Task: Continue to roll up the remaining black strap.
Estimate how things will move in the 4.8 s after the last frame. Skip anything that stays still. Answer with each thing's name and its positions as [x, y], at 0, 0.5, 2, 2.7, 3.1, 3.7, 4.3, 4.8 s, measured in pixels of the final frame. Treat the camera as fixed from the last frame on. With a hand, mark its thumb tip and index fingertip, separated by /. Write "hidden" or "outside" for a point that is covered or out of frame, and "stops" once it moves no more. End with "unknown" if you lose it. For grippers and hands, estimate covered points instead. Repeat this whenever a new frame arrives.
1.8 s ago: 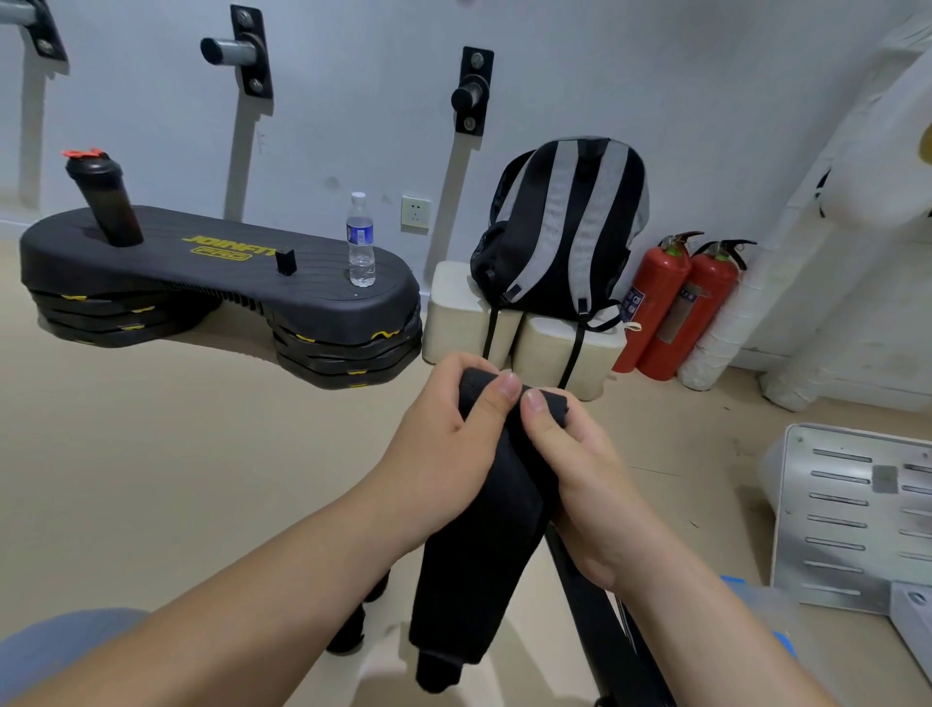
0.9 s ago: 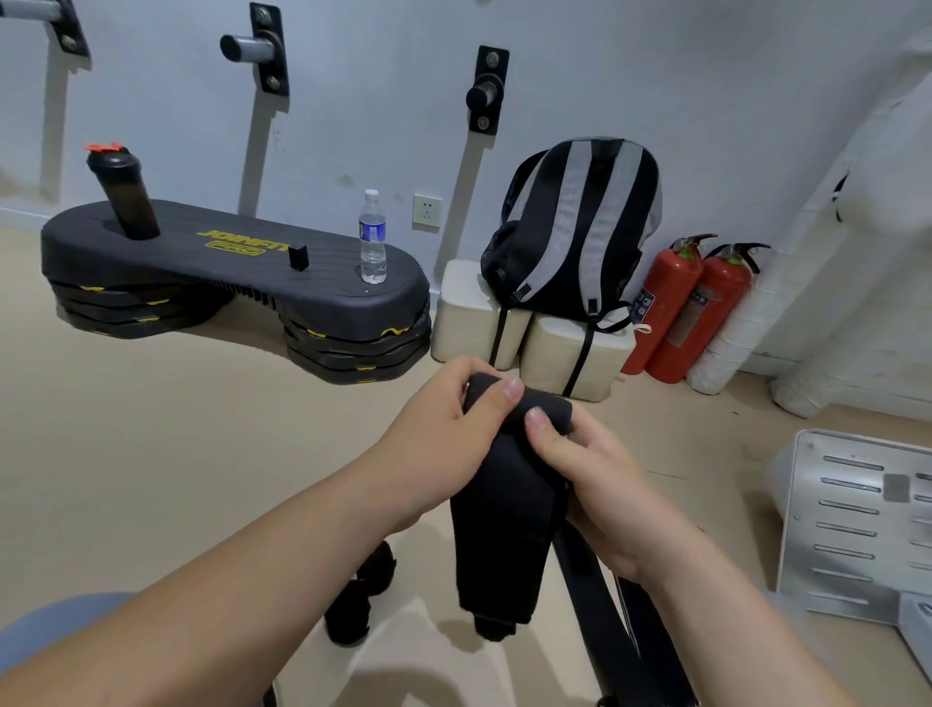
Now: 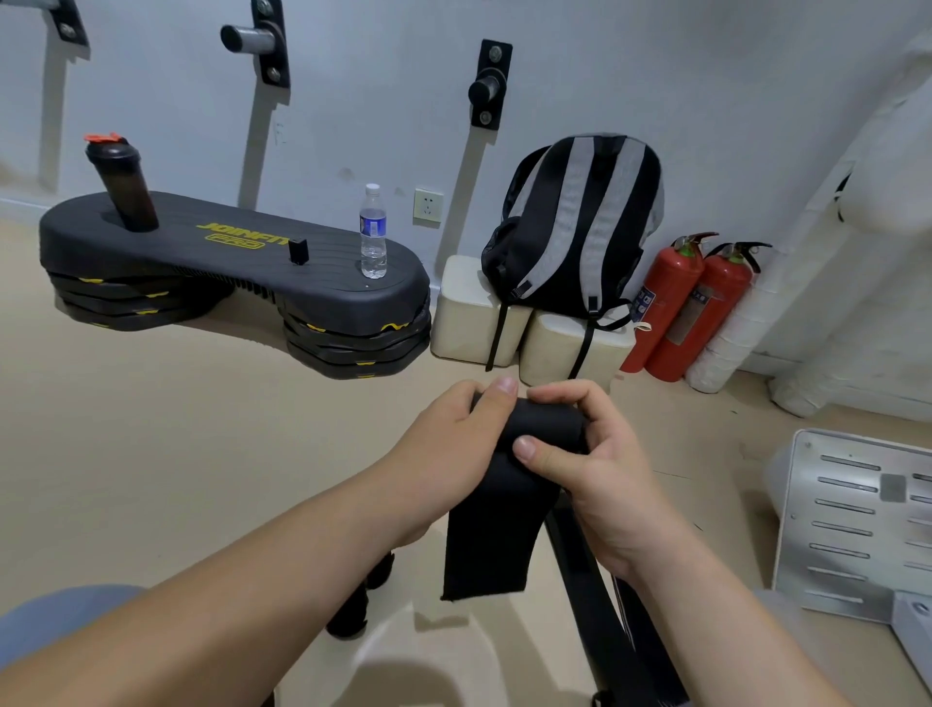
plain black wrist wrap: [507, 488] [511, 483] [507, 483] [501, 484] [509, 486] [523, 444] [531, 462] [512, 459]
left hand: [507, 368]/[516, 413] [513, 359]/[510, 383] [525, 393]/[526, 374] [460, 350]/[507, 394] [502, 349]/[528, 386] [533, 388]/[525, 369] [498, 356]/[528, 387] [508, 357]/[519, 386]
right hand: [517, 451]/[531, 404] [532, 389]/[503, 399] [541, 402]/[524, 391] [507, 417]/[507, 404] [509, 428]/[519, 388] [553, 368]/[519, 385] [543, 370]/[513, 390] [504, 421]/[518, 383]

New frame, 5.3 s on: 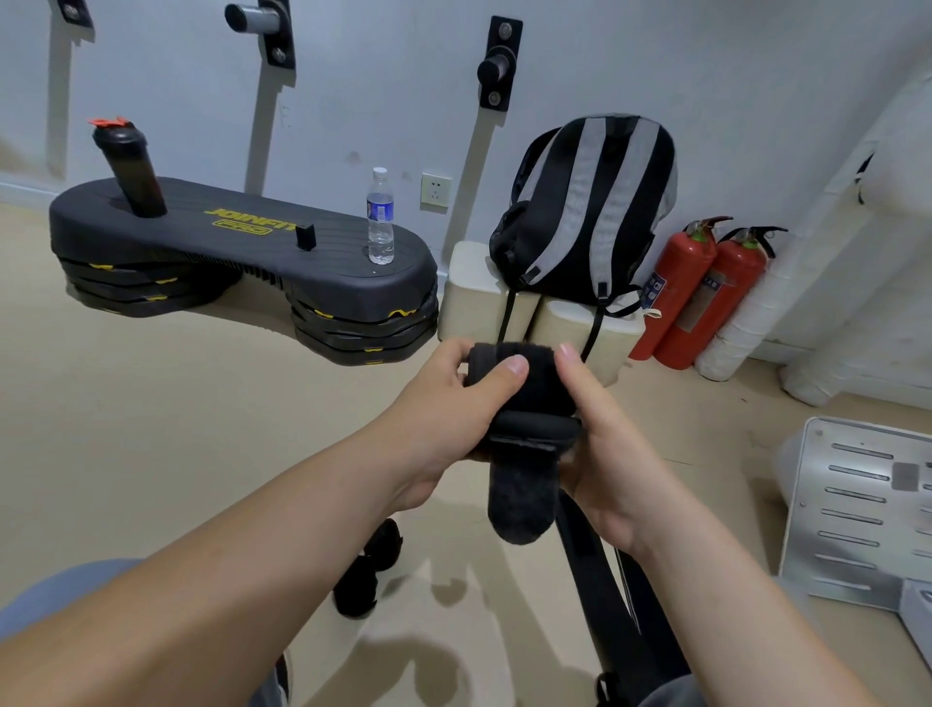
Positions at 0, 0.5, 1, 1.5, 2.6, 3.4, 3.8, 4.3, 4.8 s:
plain black wrist wrap: [527, 415] [543, 408] [555, 410] [564, 394] [534, 382] [551, 419] [547, 435] [532, 470] [486, 532]
left hand: [526, 363]/[513, 362] [481, 363]/[497, 368] [541, 439]/[538, 449] [546, 385]/[533, 398] [547, 398]/[521, 345] [570, 473]/[559, 389] [537, 474]/[541, 403] [572, 516]/[551, 426] [497, 580]/[484, 512]
right hand: [550, 349]/[505, 359] [572, 346]/[525, 370] [593, 348]/[543, 378] [548, 393]/[562, 360] [558, 363]/[515, 365] [530, 458]/[544, 378] [528, 405]/[526, 405] [551, 431]/[526, 437] [514, 502]/[505, 545]

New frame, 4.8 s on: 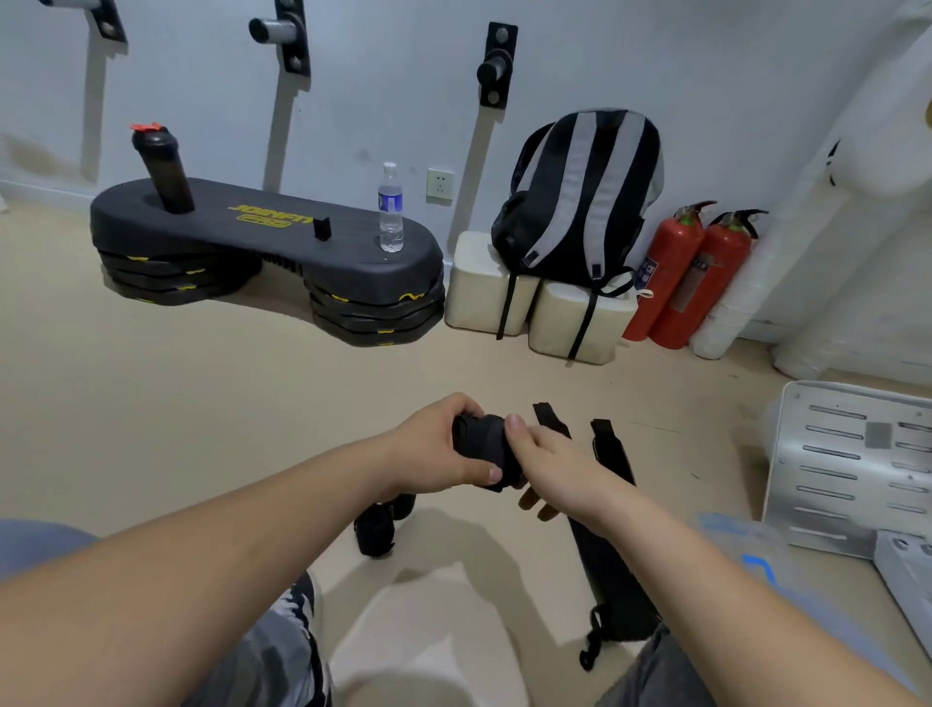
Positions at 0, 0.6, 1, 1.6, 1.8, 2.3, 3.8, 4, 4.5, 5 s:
plain black wrist wrap: [488, 446] [439, 524] [425, 533] [412, 536] stops
black wrist wrap with two gray stripes: [594, 539] [594, 539] [594, 539] [585, 510] [583, 513] [561, 530] [513, 444] [505, 450] [537, 424] [528, 428]
left hand: [496, 475]/[485, 428] [441, 539]/[430, 508] [417, 547]/[418, 518] [535, 562]/[538, 547] [557, 588]/[549, 571] [555, 595]/[540, 584] [507, 324]/[502, 365] [510, 371]/[543, 332] [545, 343]/[561, 354] [521, 319]/[504, 324]
right hand: [509, 415]/[503, 457] [451, 498]/[465, 517] [480, 524]/[477, 540] [598, 584]/[605, 585] [600, 572]/[592, 581] [580, 599]/[573, 606] [552, 337]/[548, 333] [560, 343]/[545, 342] [554, 356]/[536, 343] [544, 343]/[530, 342]

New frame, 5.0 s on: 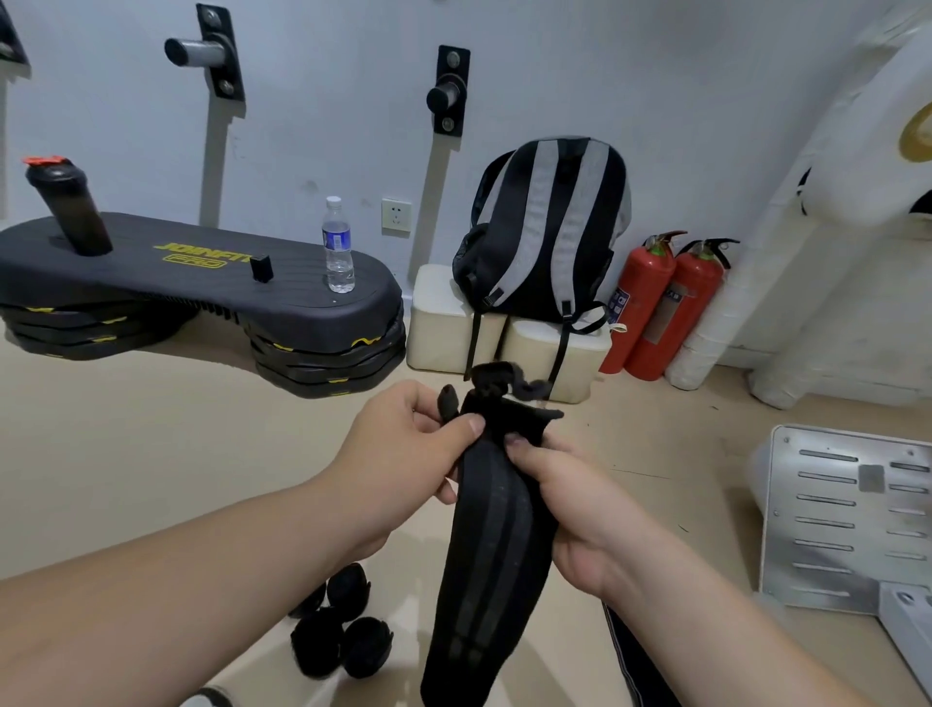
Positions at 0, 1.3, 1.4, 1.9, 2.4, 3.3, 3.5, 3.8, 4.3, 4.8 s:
black wrist wrap with two gray stripes: [492, 539] [479, 543] [481, 536] [474, 531] [476, 564] [477, 545] [469, 549] [472, 551] [468, 551] [481, 548]
left hand: [473, 418]/[452, 423] [473, 422]/[476, 427] [467, 425]/[472, 431] [463, 429]/[475, 422] [466, 457]/[487, 450] [470, 420]/[468, 382] [462, 428]/[484, 399] [469, 439]/[492, 409] [458, 426]/[468, 433] [483, 442]/[488, 436]
right hand: [506, 441]/[488, 438] [494, 426]/[475, 421] [488, 431]/[472, 422] [485, 437]/[474, 428] [485, 436]/[474, 438] [501, 420]/[477, 417] [494, 426]/[467, 427] [491, 434]/[469, 431] [489, 438]/[462, 437] [506, 429]/[499, 415]

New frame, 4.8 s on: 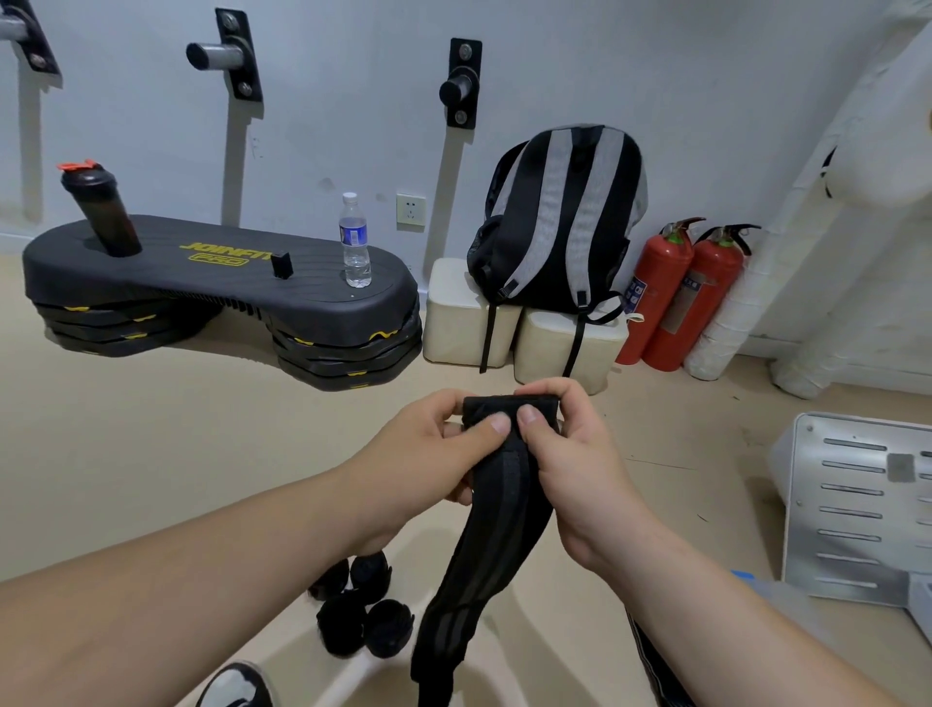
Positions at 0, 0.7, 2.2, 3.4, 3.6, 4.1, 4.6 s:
black wrist wrap with two gray stripes: [498, 525] [504, 520] [494, 531] [500, 499] [515, 502] [511, 486] [499, 498]
left hand: [498, 423]/[504, 418] [488, 429]/[513, 398] [505, 392]/[512, 423] [519, 405]/[514, 382] [525, 417]/[525, 373] [527, 374]/[528, 389] [525, 410]/[504, 391]
right hand: [521, 411]/[514, 398] [519, 403]/[520, 388] [520, 423]/[508, 400] [528, 397]/[497, 387] [543, 376]/[523, 380] [523, 412]/[522, 371] [531, 377]/[477, 394]

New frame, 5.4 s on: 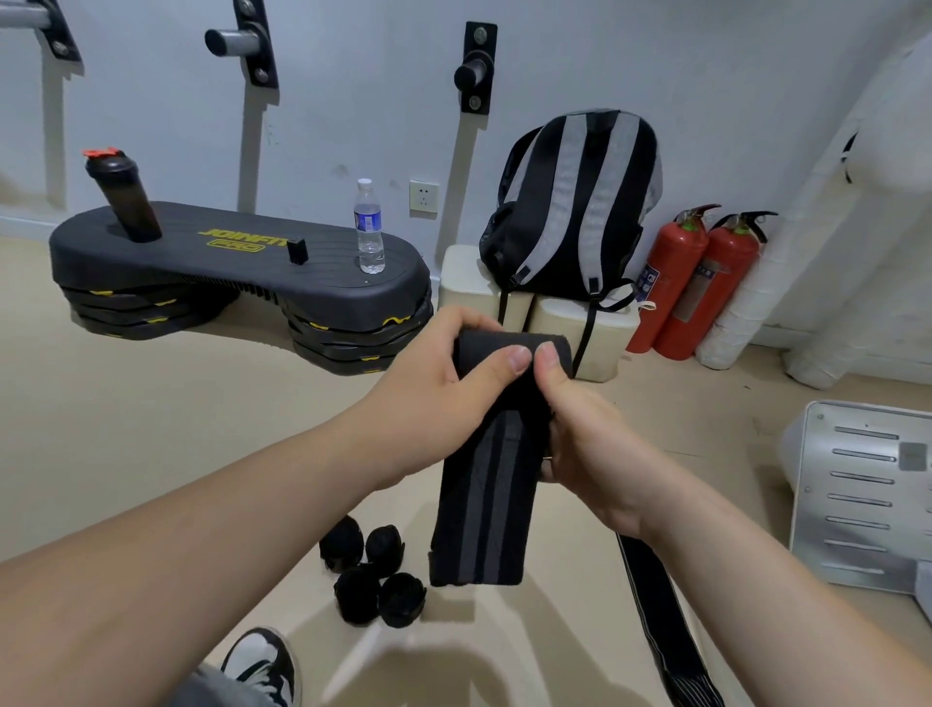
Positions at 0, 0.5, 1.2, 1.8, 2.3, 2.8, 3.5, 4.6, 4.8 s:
black wrist wrap with two gray stripes: [495, 452] [500, 462] [529, 430] [502, 460] [513, 408] [518, 404] [523, 391] [554, 544] [556, 560]
left hand: [520, 352]/[508, 338] [498, 332]/[533, 375] [548, 374]/[534, 326] [507, 317]/[514, 370] [502, 321]/[513, 354] [528, 339]/[508, 358] [527, 341]/[543, 393] [545, 592]/[551, 505] [560, 569]/[567, 518]
right hand: [541, 345]/[483, 362] [509, 404]/[510, 361] [547, 340]/[499, 347] [513, 436]/[514, 337] [514, 371]/[507, 364] [520, 369]/[500, 369] [507, 446]/[533, 362] [550, 571]/[559, 506] [548, 538]/[548, 515]

